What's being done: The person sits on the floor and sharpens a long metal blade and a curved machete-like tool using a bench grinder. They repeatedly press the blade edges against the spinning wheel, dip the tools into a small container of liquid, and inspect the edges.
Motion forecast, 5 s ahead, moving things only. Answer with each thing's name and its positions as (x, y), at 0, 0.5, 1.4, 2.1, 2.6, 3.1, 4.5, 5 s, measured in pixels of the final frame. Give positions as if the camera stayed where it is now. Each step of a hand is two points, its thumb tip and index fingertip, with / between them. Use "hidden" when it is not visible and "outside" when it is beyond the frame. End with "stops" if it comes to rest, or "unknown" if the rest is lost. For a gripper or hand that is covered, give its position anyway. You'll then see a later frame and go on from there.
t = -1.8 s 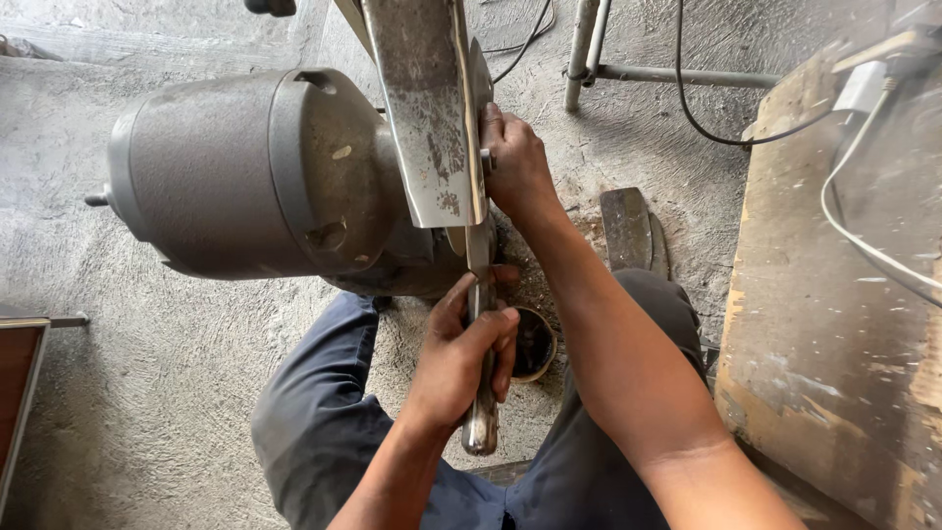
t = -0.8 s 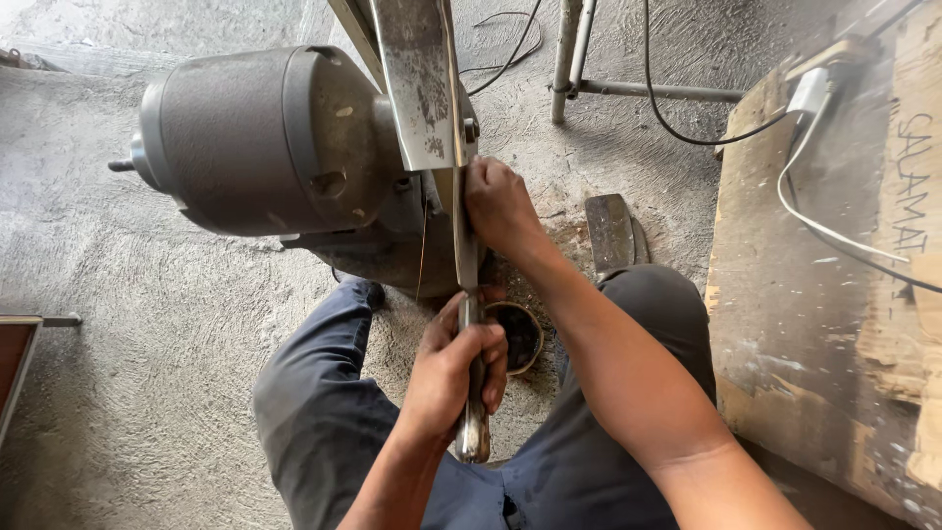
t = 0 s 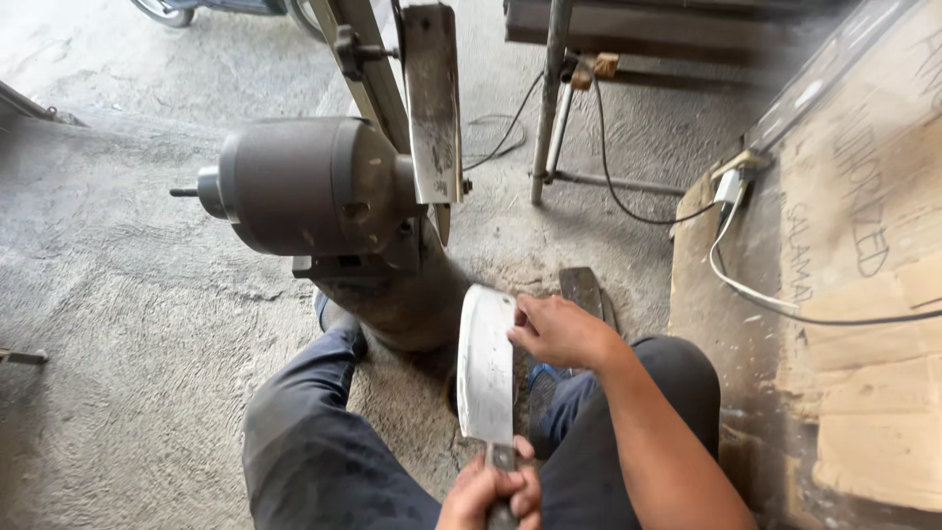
shiny steel cleaver with metal handle: (489, 395) (515, 371) (484, 282) (467, 277) (470, 225) (470, 225) (481, 178) (492, 164)
left hand: (509, 475)/(527, 448) (507, 345)/(561, 356) (490, 387)/(488, 355) (491, 388)/(486, 356) (491, 318)/(502, 325) (491, 296)/(501, 301) (493, 254)/(503, 283) (494, 229)/(503, 232)
right hand: (514, 333)/(522, 325) (494, 369)/(468, 340) (501, 255)/(479, 273) (476, 243)/(468, 271) (482, 187)/(474, 216) (480, 186)/(470, 209) (491, 157)/(480, 192) (507, 150)/(495, 182)

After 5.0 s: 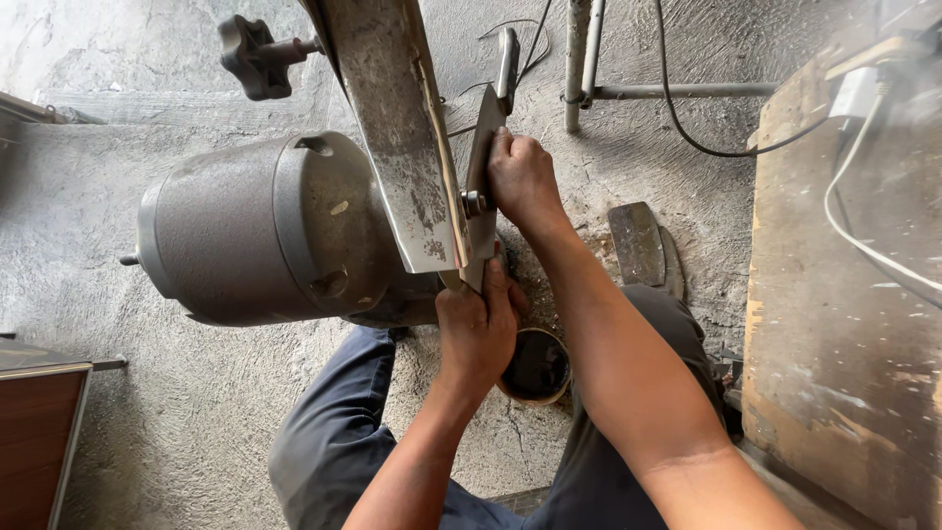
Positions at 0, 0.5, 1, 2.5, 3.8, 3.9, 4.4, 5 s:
shiny steel cleaver with metal handle: (483, 162) (576, 235) (530, 335) (499, 392) (478, 269) (478, 285) (483, 393) (470, 451)
left hand: (494, 264)/(508, 260) (539, 386)/(558, 395) (516, 394)/(597, 389) (561, 510)/(519, 442) (497, 341)/(497, 288) (499, 372)/(495, 311) (522, 529)/(507, 446) outside
right hand: (501, 129)/(493, 172) (585, 255)/(573, 267) (546, 320)/(512, 293) (488, 284)/(492, 305) (483, 152)/(479, 189) (471, 188)/(475, 207) (486, 285)/(486, 311) outside

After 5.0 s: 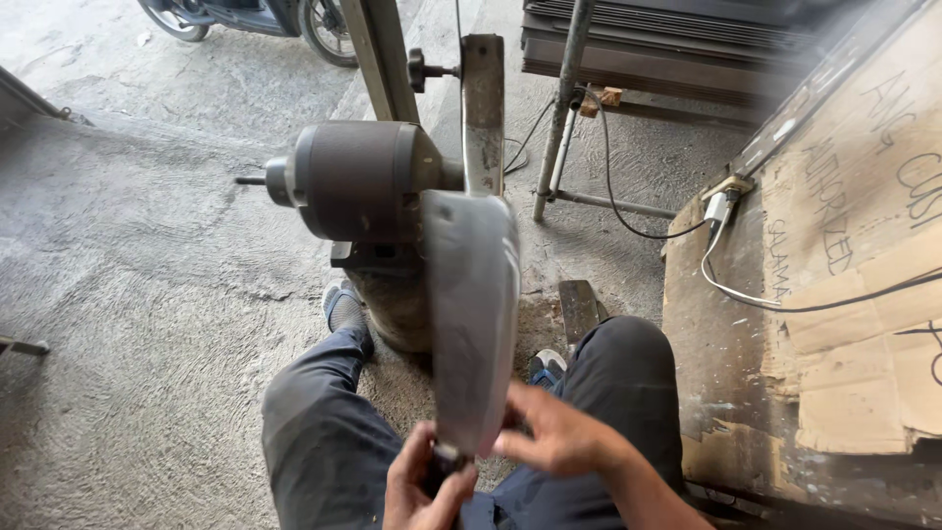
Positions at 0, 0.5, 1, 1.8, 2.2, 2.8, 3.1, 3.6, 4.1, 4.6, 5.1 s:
shiny steel cleaver with metal handle: (471, 346) (433, 327) (428, 341) (424, 373) (432, 383) (453, 398) (485, 411) (658, 515) outside outside hidden
left hand: (467, 473)/(457, 433) (474, 373)/(454, 331) (472, 332)/(419, 315) (399, 336)/(387, 331) (395, 345)/(382, 331) (353, 348)/(371, 335) (368, 352)/(388, 333) (557, 483)/(581, 392) (405, 335)/(423, 328) (451, 356)/(438, 344) (447, 366)/(432, 353)
right hand: (487, 447)/(461, 411) (493, 433)/(491, 421) (500, 431)/(509, 427) (504, 443)/(508, 431) (518, 452)/(522, 436) (547, 454)/(554, 437) (579, 472)/(585, 446) outside outside outside outside

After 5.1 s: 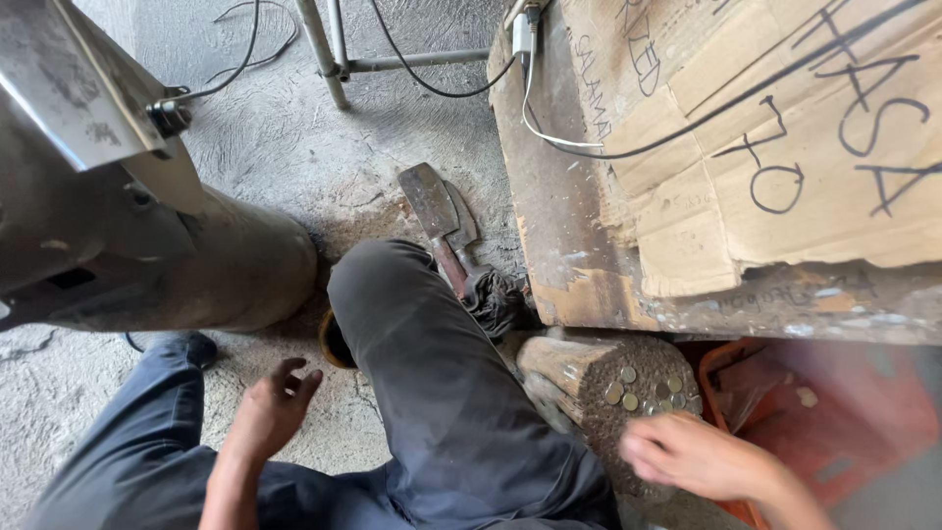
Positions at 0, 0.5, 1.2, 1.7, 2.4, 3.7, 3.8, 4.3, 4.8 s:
rusty cleaver with dark wooden handle: (465, 238) (465, 238) (465, 238) (465, 229) (469, 255) (163, 450) (192, 410) (137, 393) (165, 387)
left hand: (319, 374)/(302, 360) (321, 392)/(303, 379) (314, 431)/(299, 419) (325, 431)/(311, 420) (315, 407)/(301, 395) (286, 398)/(302, 378) (285, 406)/(306, 392) (339, 431)/(346, 401) (340, 419)/(339, 413)
right hand: (648, 451)/(667, 471) (491, 336)/(495, 325) (542, 244)/(560, 248) (485, 291)/(502, 282) (493, 298)/(513, 299) (383, 267)/(408, 277) (375, 239)/(400, 249) (535, 236)/(535, 240) (472, 159)/(464, 159)

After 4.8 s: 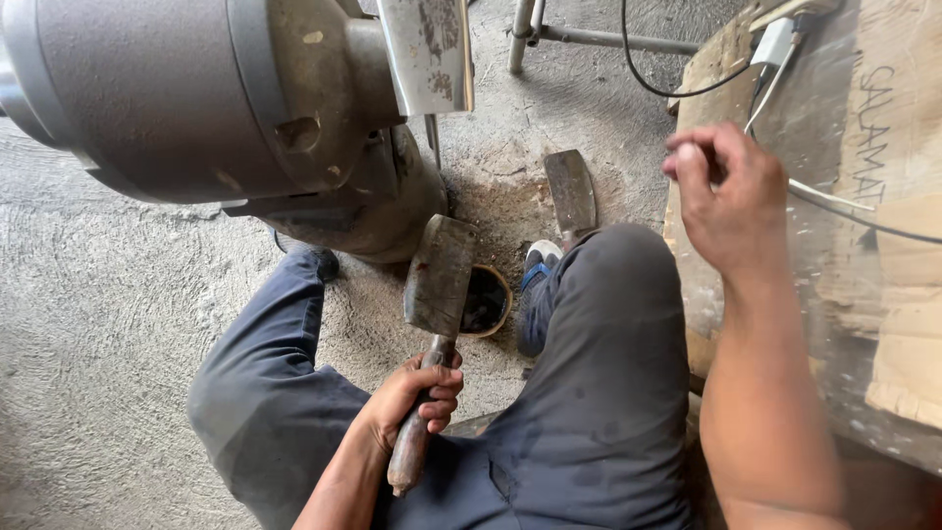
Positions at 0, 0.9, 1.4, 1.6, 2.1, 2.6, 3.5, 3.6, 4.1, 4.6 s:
rusty cleaver with dark wooden handle: (436, 317) (435, 315) (433, 317) (430, 320) (457, 312) (454, 336) (448, 337) (457, 331) (459, 335) (448, 326)
dark sharpening stone: hidden hidden hidden hidden hidden (499, 269) (421, 288) (450, 239) (453, 242) (480, 245)
left hand: (457, 374)/(453, 366) (458, 380)/(447, 369) (460, 367)/(449, 372) (457, 366)/(452, 371) (480, 370)/(476, 367) (478, 372)/(480, 379) (470, 399)/(464, 383) (469, 407)/(465, 383) (469, 412)/(464, 391) (456, 398)/(452, 382)
right hand: (693, 154)/(681, 151) (605, 277)/(603, 285) (549, 221)/(542, 218) (474, 288)/(478, 283) (459, 312)/(465, 298) (494, 264)/(512, 253) (437, 293)/(426, 242) (456, 275)/(458, 236) (465, 279)/(463, 230) (497, 276)/(500, 229)

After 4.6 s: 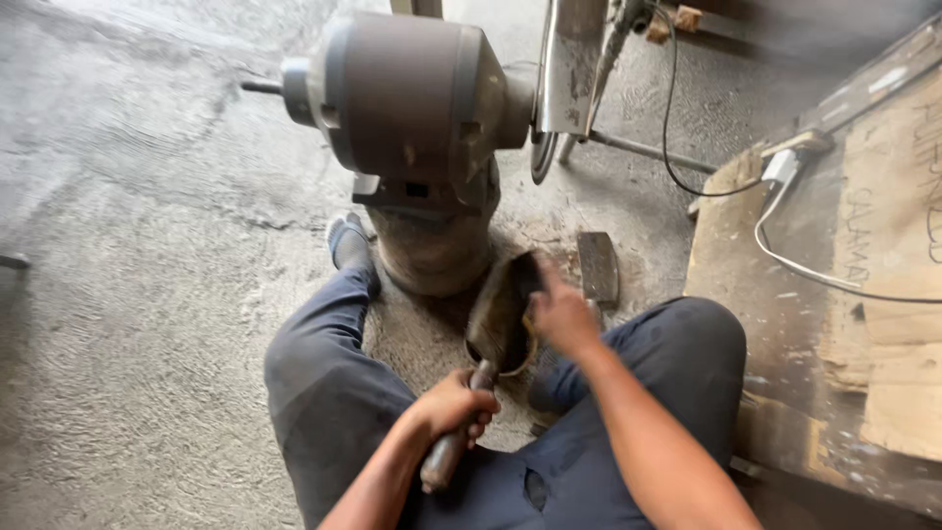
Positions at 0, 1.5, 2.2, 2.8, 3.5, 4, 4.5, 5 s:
rusty cleaver with dark wooden handle: (489, 342) (497, 334) (513, 348) (487, 355) (486, 341) (501, 336) (528, 390) (529, 414)
dark sharpening stone: (527, 278) (523, 273) (534, 357) hidden hidden hidden hidden hidden
dark cloth rag: hidden hidden hidden hidden hidden (700, 352) (553, 341) (597, 282)
left hand: (491, 401)/(487, 389) (496, 389)/(481, 362) (508, 397)/(515, 382) (499, 405)/(486, 403) (495, 395)/(479, 392) (504, 397)/(494, 393) (542, 447)/(529, 425) outside/(494, 517)
right hand: (538, 306)/(545, 269) (538, 287)/(546, 239) (536, 335)/(534, 330) (677, 331)/(675, 328) (606, 393)/(609, 398) (748, 323)/(749, 305) (555, 338)/(562, 314) (641, 230)/(631, 235)

